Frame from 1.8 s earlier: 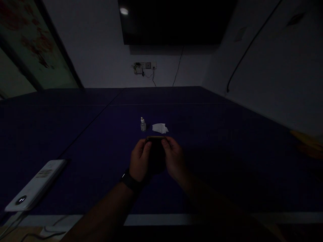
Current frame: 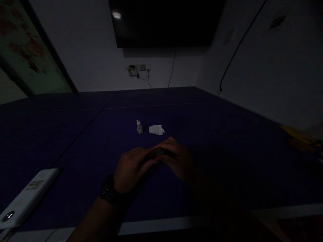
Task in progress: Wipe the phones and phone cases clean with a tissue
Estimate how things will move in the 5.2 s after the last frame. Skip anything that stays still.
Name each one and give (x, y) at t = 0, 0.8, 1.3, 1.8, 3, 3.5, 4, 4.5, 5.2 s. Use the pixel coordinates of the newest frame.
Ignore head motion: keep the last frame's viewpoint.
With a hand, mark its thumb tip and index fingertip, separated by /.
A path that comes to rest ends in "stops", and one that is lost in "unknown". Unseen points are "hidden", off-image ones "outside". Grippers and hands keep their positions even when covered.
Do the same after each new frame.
blue smartphone: (158, 153) (154, 150) (152, 147) (149, 155) (154, 164) (150, 161) stops
patterned phone case: (158, 153) (154, 150) (152, 142) (149, 155) hidden hidden hidden hidden hidden
left hand: (157, 161)/(158, 147) (150, 153)/(156, 150) (144, 147)/(147, 145) (136, 140)/(139, 142) (144, 157)/(144, 152) (145, 155)/(142, 160) (145, 151)/(140, 159) (131, 145)/(132, 142) (132, 148)/(134, 141)
right hand: (153, 155)/(151, 152) (154, 149)/(154, 145) (158, 143)/(156, 142) (153, 153)/(151, 152) (144, 146)/(148, 149) (155, 141)/(153, 143) (164, 144)/(163, 142) stops

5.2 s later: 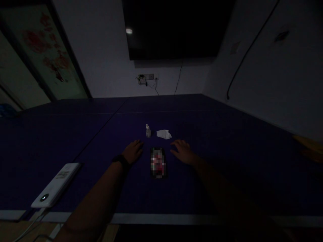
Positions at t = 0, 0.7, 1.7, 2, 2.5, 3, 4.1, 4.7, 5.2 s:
blue smartphone: (158, 163) (158, 163) (158, 163) (158, 163) (157, 157) (159, 159) (159, 150) (163, 150) (160, 156)
left hand: (142, 150)/(143, 144) (142, 150)/(143, 144) (146, 155)/(147, 148) (151, 161)/(154, 151) (153, 149)/(156, 149) (153, 147)/(155, 148) (150, 143)/(150, 142) (156, 152)/(156, 147) (157, 157)/(160, 157)
right hand: (171, 150)/(169, 146) (168, 153)/(166, 148) (168, 157)/(166, 151) (169, 167)/(161, 153) (163, 154)/(158, 145) (164, 147)/(160, 147) (164, 144)/(157, 149) (171, 145)/(163, 142) (166, 156)/(160, 157)

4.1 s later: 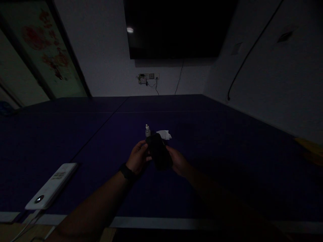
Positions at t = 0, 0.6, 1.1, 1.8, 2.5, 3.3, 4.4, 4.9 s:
blue smartphone: (159, 151) (162, 151) (159, 158) (161, 171) (161, 164) stops
patterned phone case: hidden hidden (159, 157) (161, 171) (161, 164) (160, 164) (159, 157) (161, 160)
left hand: (149, 144)/(149, 142) (155, 153)/(155, 148) (157, 159)/(160, 158) (161, 173)/(160, 176) (161, 167)/(158, 171) (160, 161)/(156, 165) (158, 150)/(155, 157) (162, 151)/(158, 160)
right hand: (164, 145)/(157, 150) (170, 146)/(163, 143) (166, 158)/(159, 159) (163, 173)/(159, 175) (168, 168)/(162, 168) (167, 160)/(162, 165) (154, 167)/(158, 154) (154, 161)/(160, 156)

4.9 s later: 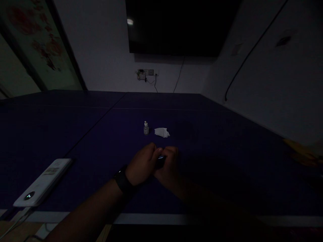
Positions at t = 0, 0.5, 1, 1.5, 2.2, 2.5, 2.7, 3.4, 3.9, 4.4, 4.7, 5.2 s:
blue smartphone: (160, 161) (157, 160) (155, 155) (161, 153) (168, 158) (167, 158) (167, 158) stops
patterned phone case: (159, 157) (157, 157) (153, 150) (150, 151) (142, 156) (143, 159) stops
left hand: (161, 148)/(157, 157) (160, 144)/(156, 153) (158, 138)/(158, 146) (153, 134)/(150, 140) (142, 142)/(140, 142) (143, 145)/(142, 145) (141, 145)/(141, 145) (138, 146)/(138, 147) (136, 146)/(137, 145) (132, 144)/(133, 143) (130, 143)/(129, 144) (131, 143)/(130, 144)
right hand: (153, 158)/(159, 153) (150, 157)/(155, 153) (152, 161)/(160, 153) (161, 153)/(167, 137) (169, 140)/(164, 144) unknown

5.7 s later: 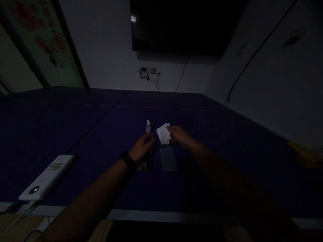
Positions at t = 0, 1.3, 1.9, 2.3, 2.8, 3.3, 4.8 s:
white tissue: (164, 134) (156, 139) (158, 139) (162, 138) (161, 139) (161, 141) (155, 140)
left hand: (154, 140)/(155, 137) (162, 153)/(162, 136) (159, 147)/(161, 138) (153, 140)/(156, 134) (152, 141)/(153, 137) (152, 140)/(154, 138) (154, 144)/(155, 134)
right hand: (163, 126)/(163, 133) (158, 145)/(157, 142) (164, 137)/(165, 139) (174, 133)/(172, 133) (170, 137)/(171, 133) (170, 135)/(171, 134) (160, 140)/(159, 134)

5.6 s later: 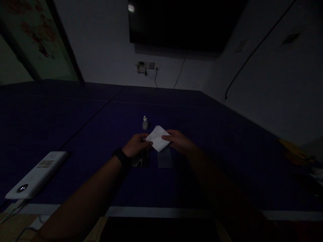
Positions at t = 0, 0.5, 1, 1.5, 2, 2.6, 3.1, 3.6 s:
patterned phone case: (141, 159) (141, 159) (145, 148) (158, 148) (157, 151) (155, 150) (156, 146) (156, 152)
white tissue: (159, 138) (172, 131) (173, 134) (163, 131) (157, 134) (159, 134) (173, 130) (154, 134)
left hand: (153, 144)/(153, 141) (145, 138)/(147, 136) (152, 153)/(140, 149) (161, 148)/(152, 138) (149, 137)/(155, 135) (146, 138)/(156, 136) (154, 140)/(158, 138) (148, 138)/(162, 139)
right hand: (159, 137)/(159, 135) (170, 130)/(170, 127) (175, 132)/(175, 130) (165, 134)/(163, 132) (161, 140)/(156, 131) (163, 139)/(160, 135) (176, 128)/(176, 127) (157, 141)/(151, 133)

